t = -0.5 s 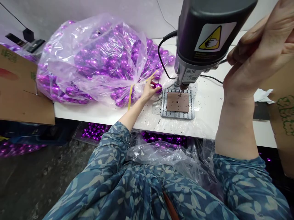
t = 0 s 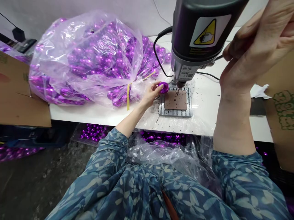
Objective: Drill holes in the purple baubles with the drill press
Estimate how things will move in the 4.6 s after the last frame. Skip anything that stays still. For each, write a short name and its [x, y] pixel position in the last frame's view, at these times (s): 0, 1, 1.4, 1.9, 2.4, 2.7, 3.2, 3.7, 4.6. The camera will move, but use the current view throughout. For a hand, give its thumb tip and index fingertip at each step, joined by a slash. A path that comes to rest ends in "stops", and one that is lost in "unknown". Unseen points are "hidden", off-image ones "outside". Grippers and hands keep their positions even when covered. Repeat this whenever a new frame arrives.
drill press feed lever: [222, 57] [222, 57] [222, 57] [221, 58] [215, 68] [214, 69] [219, 61] [221, 56] [223, 55]
shiny purple bauble: [164, 87] [176, 96] [177, 97] [176, 97] [177, 97] [176, 97] [175, 98] hidden hidden
left hand: [163, 85]/[163, 83] [178, 101]/[175, 90] [180, 102]/[177, 92] [180, 103]/[176, 92] [180, 103]/[176, 93] [181, 103]/[176, 93] [179, 103]/[173, 93] [169, 109]/[167, 111] [159, 76]/[161, 74]
right hand: outside/[247, 36] outside/[246, 22] outside/[239, 23] [283, 3]/[238, 20] [251, 58]/[224, 82] [235, 73]/[232, 88] [268, 13]/[239, 54] outside/[247, 45] outside/[252, 35]

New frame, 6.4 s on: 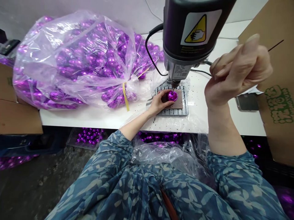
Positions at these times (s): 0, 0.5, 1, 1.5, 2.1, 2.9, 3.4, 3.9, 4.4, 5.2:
drill press feed lever: [209, 64] [207, 67] [210, 62] [212, 58] [213, 57] [213, 59] [213, 59] [212, 62] [208, 67] [215, 55]
shiny purple bauble: [172, 96] [172, 96] [172, 96] [161, 145] hidden hidden hidden hidden hidden hidden
shiny purple bauble: [142, 75] [142, 75] [142, 75] [142, 75] [149, 76] [167, 97] [171, 97] [173, 96] [173, 95] [170, 99]
left hand: [173, 102]/[172, 91] [174, 102]/[172, 91] [175, 101]/[171, 91] [166, 110]/[162, 112] [152, 74]/[151, 72] [167, 99]/[165, 92] [172, 101]/[169, 92] [175, 101]/[171, 91] [175, 101]/[170, 92] [173, 102]/[168, 94]
right hand: [255, 38]/[228, 72] [225, 73]/[224, 85] [249, 32]/[224, 69] outside/[241, 45] [276, 3]/[236, 49] [274, 9]/[234, 46] [273, 8]/[235, 48] [263, 26]/[232, 64] [229, 72]/[218, 85] unknown

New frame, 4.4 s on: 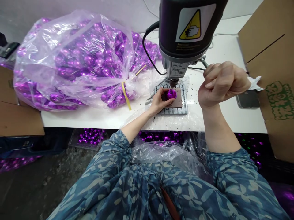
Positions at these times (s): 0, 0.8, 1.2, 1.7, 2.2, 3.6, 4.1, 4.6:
drill press feed lever: [205, 64] [211, 52] [211, 49] [211, 47] [214, 44] [211, 49] stops
shiny purple bauble: [171, 94] [169, 97] [155, 146] hidden hidden hidden hidden hidden
shiny purple bauble: hidden hidden hidden hidden [151, 63] [144, 83] [152, 94] [162, 94]
left hand: [174, 99]/[169, 91] [172, 101]/[167, 93] [164, 147]/[159, 142] [147, 71]/[148, 65] [154, 67]/[154, 59] [138, 78]/[145, 76] [148, 86]/[159, 91] [164, 95]/[159, 90]

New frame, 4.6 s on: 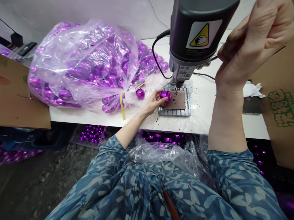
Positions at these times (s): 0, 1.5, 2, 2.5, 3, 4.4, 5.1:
drill press feed lever: [216, 57] [211, 68] [210, 70] [217, 58] [217, 57] [217, 58] [216, 60]
shiny purple bauble: [166, 96] [176, 97] [176, 97] [172, 123] hidden hidden hidden
shiny purple bauble: [140, 94] [140, 94] [140, 94] [140, 94] [139, 91] [172, 94] [176, 97]
left hand: [169, 97]/[164, 91] [179, 103]/[175, 93] [178, 103]/[175, 93] [177, 132]/[175, 122] [145, 94]/[146, 92] [175, 98]/[172, 89] [178, 103]/[176, 93]
right hand: outside/[246, 32] [244, 62]/[226, 82] [231, 74]/[216, 90] outside/[244, 38] outside/[240, 41] [273, 6]/[242, 31] [272, 14]/[238, 40]

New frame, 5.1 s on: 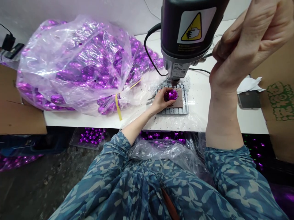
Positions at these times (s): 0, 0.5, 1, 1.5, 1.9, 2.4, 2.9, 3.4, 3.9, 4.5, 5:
drill press feed lever: [211, 55] [206, 63] [206, 65] [209, 58] [211, 52] [211, 51] [212, 51] [212, 52] [211, 53] stops
shiny purple bauble: [173, 95] [172, 96] [172, 95] [171, 96] [157, 143] hidden hidden hidden hidden hidden hidden
shiny purple bauble: hidden hidden hidden hidden hidden hidden [136, 75] [142, 91] [154, 91] [164, 90] [171, 95]
left hand: [175, 101]/[173, 91] [175, 102]/[172, 91] [176, 102]/[172, 91] [176, 101]/[171, 91] [164, 152]/[162, 144] [143, 87]/[147, 84] [139, 82]/[143, 75] [147, 95]/[147, 89] [149, 83]/[155, 84] [167, 91]/[164, 84] [172, 101]/[170, 89]
right hand: outside/[235, 31] [242, 51]/[217, 74] [224, 69]/[215, 84] outside/[227, 50] outside/[238, 24] outside/[240, 23] outside/[236, 30] outside/[236, 30] outside/[236, 31] outside/[235, 31] outside/[236, 32]

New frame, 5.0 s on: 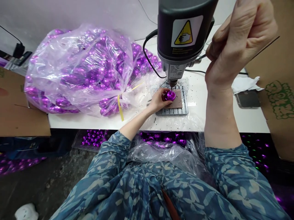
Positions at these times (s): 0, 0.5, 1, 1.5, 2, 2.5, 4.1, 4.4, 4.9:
drill press feed lever: [204, 56] [203, 58] [201, 64] [201, 67] [204, 54] stops
shiny purple bauble: [170, 96] [172, 96] [172, 96] [172, 96] [166, 102] hidden hidden hidden hidden
shiny purple bauble: hidden hidden hidden hidden hidden hidden [148, 77] [147, 86] [149, 86]
shiny purple bauble: hidden hidden hidden hidden hidden hidden [142, 91] [140, 99] [140, 99]
left hand: [172, 102]/[170, 91] [174, 102]/[171, 92] [174, 102]/[171, 92] [175, 102]/[171, 92] [171, 108]/[167, 98] [157, 104]/[156, 109] [151, 83]/[150, 76] [149, 91]/[149, 82] [146, 81]/[151, 81]
right hand: outside/[226, 35] [248, 10]/[220, 51] [231, 56]/[221, 78] [216, 75]/[210, 88] outside/[231, 26] outside/[231, 26] outside/[229, 36] outside/[228, 35] outside/[227, 34]

